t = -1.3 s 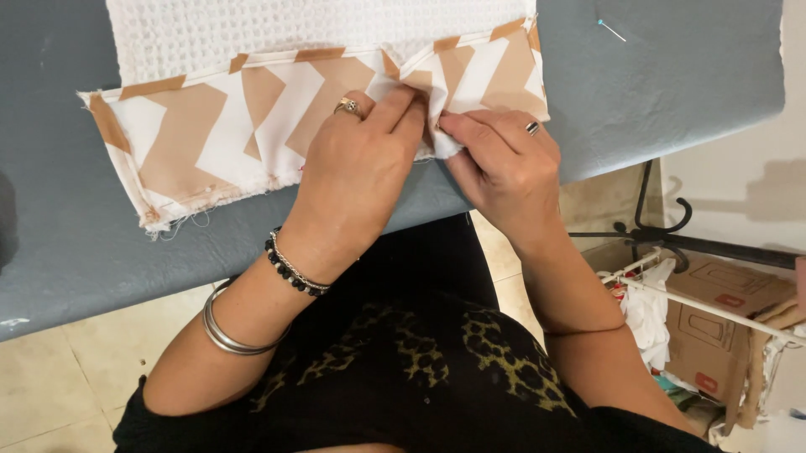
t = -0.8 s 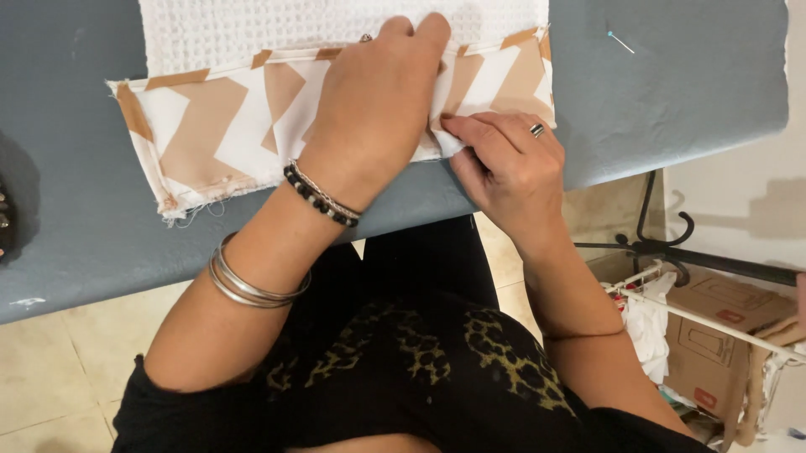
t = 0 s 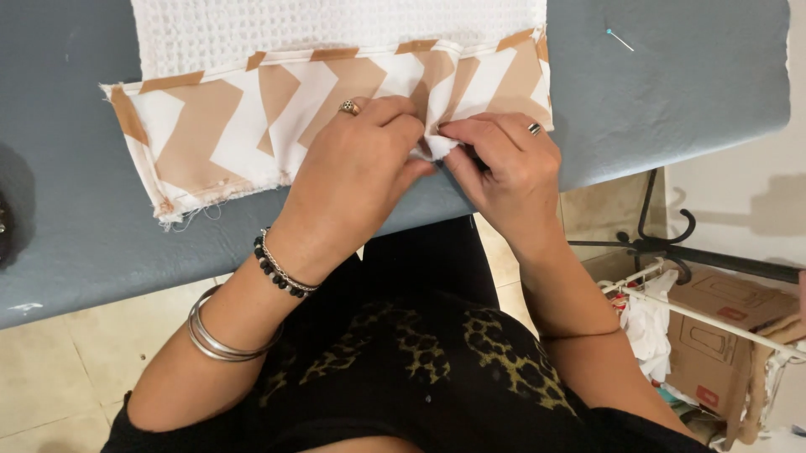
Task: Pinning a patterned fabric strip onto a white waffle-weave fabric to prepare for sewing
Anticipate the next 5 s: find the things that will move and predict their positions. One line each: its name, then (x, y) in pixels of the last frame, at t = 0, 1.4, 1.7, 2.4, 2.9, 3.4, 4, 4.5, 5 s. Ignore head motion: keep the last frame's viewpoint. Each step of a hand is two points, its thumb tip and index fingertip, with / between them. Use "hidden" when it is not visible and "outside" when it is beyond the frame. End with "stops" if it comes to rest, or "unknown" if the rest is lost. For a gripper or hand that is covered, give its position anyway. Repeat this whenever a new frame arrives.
left hand: (431, 169)/(410, 147) (404, 156)/(416, 141) (406, 149)/(425, 145) (406, 160)/(424, 149) (406, 146)/(428, 158) (413, 149)/(419, 157) (428, 134)/(449, 128) (435, 146)/(455, 123) (426, 155)/(445, 108)
right hand: (453, 132)/(449, 130) (450, 129)/(437, 131) (456, 141)/(431, 129) (404, 68)/(436, 63) (414, 53)/(437, 62) (409, 52)/(435, 58) (412, 54)/(436, 58) (605, 17)/(598, 26) (549, 57)/(543, 75)

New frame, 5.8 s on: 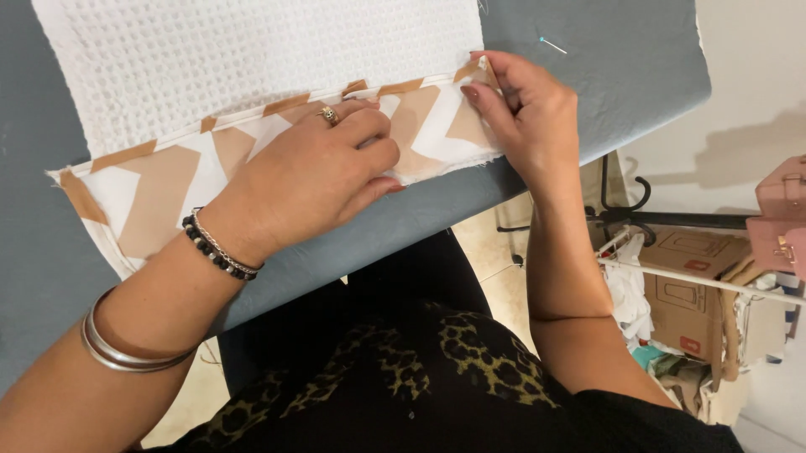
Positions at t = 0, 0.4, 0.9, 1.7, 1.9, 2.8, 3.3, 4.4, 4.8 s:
left hand: (397, 182)/(373, 169) (396, 179)/(375, 161) (397, 178)/(378, 160) (395, 178)/(386, 150) (394, 179)/(387, 143) (395, 179)/(384, 150) (395, 177)/(387, 152) (396, 178)/(391, 146) (401, 180)/(397, 153)
right hand: (475, 88)/(481, 59) (502, 112)/(502, 122) (507, 115)/(481, 114) (496, 126)/(511, 105) (488, 137)/(502, 137) (503, 137)/(516, 134) (514, 118)/(506, 113) (525, 142)/(505, 127) (476, 87)/(447, 53)

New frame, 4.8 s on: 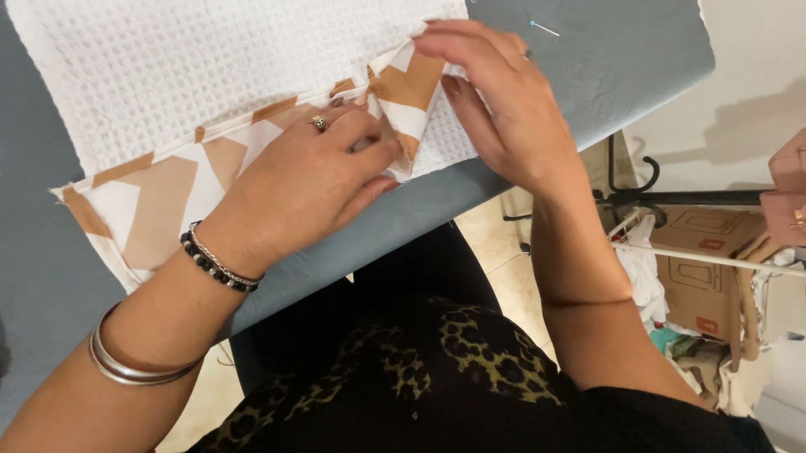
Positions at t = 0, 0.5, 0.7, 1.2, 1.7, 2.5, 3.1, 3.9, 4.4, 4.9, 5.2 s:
left hand: (390, 179)/(384, 152) (389, 178)/(384, 149) (388, 179)/(384, 152) (387, 179)/(370, 161) (350, 165)/(370, 161) (352, 163)/(368, 171) (360, 171)/(357, 171) (314, 102)/(354, 82) (356, 83)/(344, 112) (362, 81)/(353, 101) (363, 82)/(352, 93)
right hand: (458, 78)/(425, 46) (482, 105)/(480, 90) (485, 122)/(483, 95) (478, 125)/(486, 95) (475, 119)/(489, 93) (474, 115)/(486, 95) (456, 108)/(455, 99) (382, 94)/(367, 87) (380, 92)/(373, 90) (380, 91)/(371, 88) (387, 129)/(380, 98)

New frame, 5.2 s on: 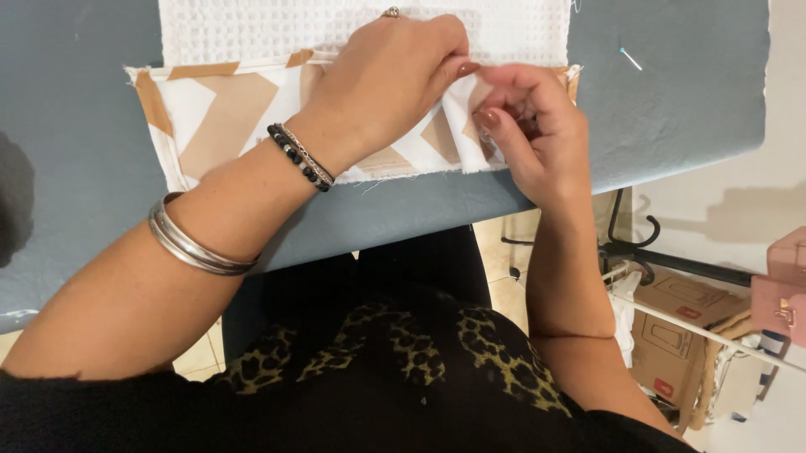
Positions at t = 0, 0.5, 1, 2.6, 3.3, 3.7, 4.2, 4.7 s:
tan and white chevron fabric strip: (356, 121) (357, 119) (358, 119) (379, 121) (393, 117) (391, 116) (383, 115) (381, 113)
left hand: (466, 58)/(449, 66) (472, 52)/(441, 65) (474, 49)/(428, 72) unknown
right hand: (486, 109)/(487, 76) (483, 123)/(481, 112) (481, 125)/(481, 116) (455, 151)/(459, 123) (460, 154)/(470, 109) (490, 113)/(484, 88) (479, 65)/(481, 62) (481, 76)/(473, 60)

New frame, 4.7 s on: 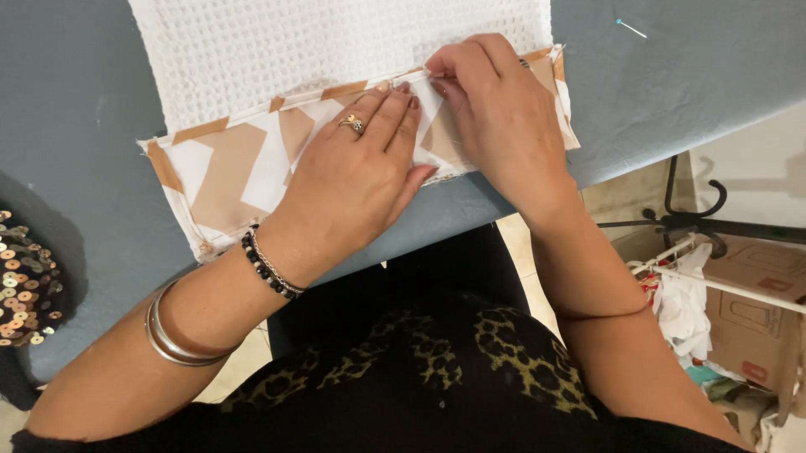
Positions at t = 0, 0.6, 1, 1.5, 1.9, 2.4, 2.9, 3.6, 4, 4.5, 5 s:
tan and white chevron fabric strip: (358, 141) (363, 142) (356, 143) (346, 148) (344, 150) (357, 145) (360, 147) (363, 147) (358, 148) stops
blue-headed sewing pin: (632, 29) (632, 29) (632, 29) (632, 29) (632, 29) (632, 29) hidden hidden outside (464, 137) (531, 98)
left hand: (434, 164)/(415, 104) (445, 165)/(425, 99) (440, 166)/(420, 101) (433, 172)/(416, 101) (432, 171)/(414, 98) (438, 161)/(430, 98) (433, 166)/(434, 100) (437, 169)/(429, 104) (433, 170)/(426, 113) (451, 169)/(439, 137) (465, 166)/(446, 131)
right hand: (450, 88)/(437, 75) (434, 148)/(435, 103) (477, 150)/(508, 84) (512, 168)/(540, 88) (639, 31)/(646, 3) (652, 12)/(655, 14) outside outside outside (481, 135)/(478, 129) (556, 90)/(551, 80)

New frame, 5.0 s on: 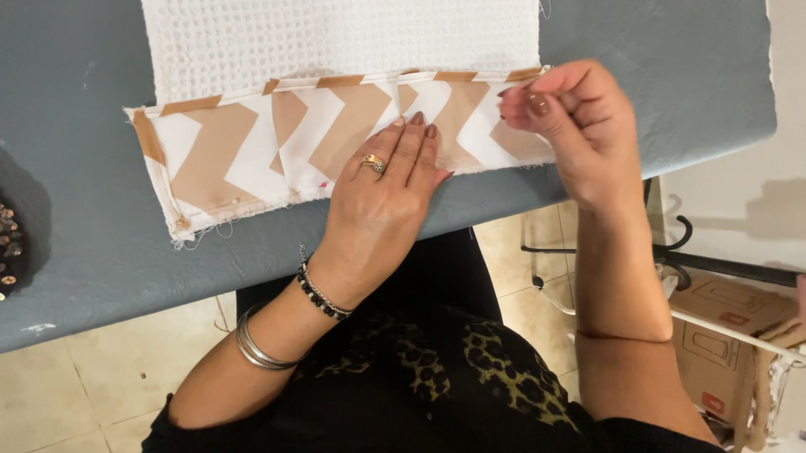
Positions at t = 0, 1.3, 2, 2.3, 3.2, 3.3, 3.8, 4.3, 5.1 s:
blue-headed sewing pin: (514, 104) (450, 149) (451, 165) (447, 164) (533, 104) (541, 99) (543, 74) (484, 137) (440, 165)
left hand: (449, 164)/(433, 128) (430, 163)/(429, 151) (438, 201)/(430, 170) (436, 200)/(428, 168) (467, 230)/(441, 163) (467, 230)/(441, 162) (467, 229)/(439, 159) (469, 230)/(439, 160) (463, 230)/(434, 171)
right hand: (537, 99)/(533, 90) (462, 153)/(467, 146) (468, 162)/(462, 162) (463, 162)/(458, 159) (552, 109)/(552, 107) (549, 106)/(552, 107) (555, 85)/(558, 83) (505, 128)/(502, 130) (465, 147)/(449, 161)

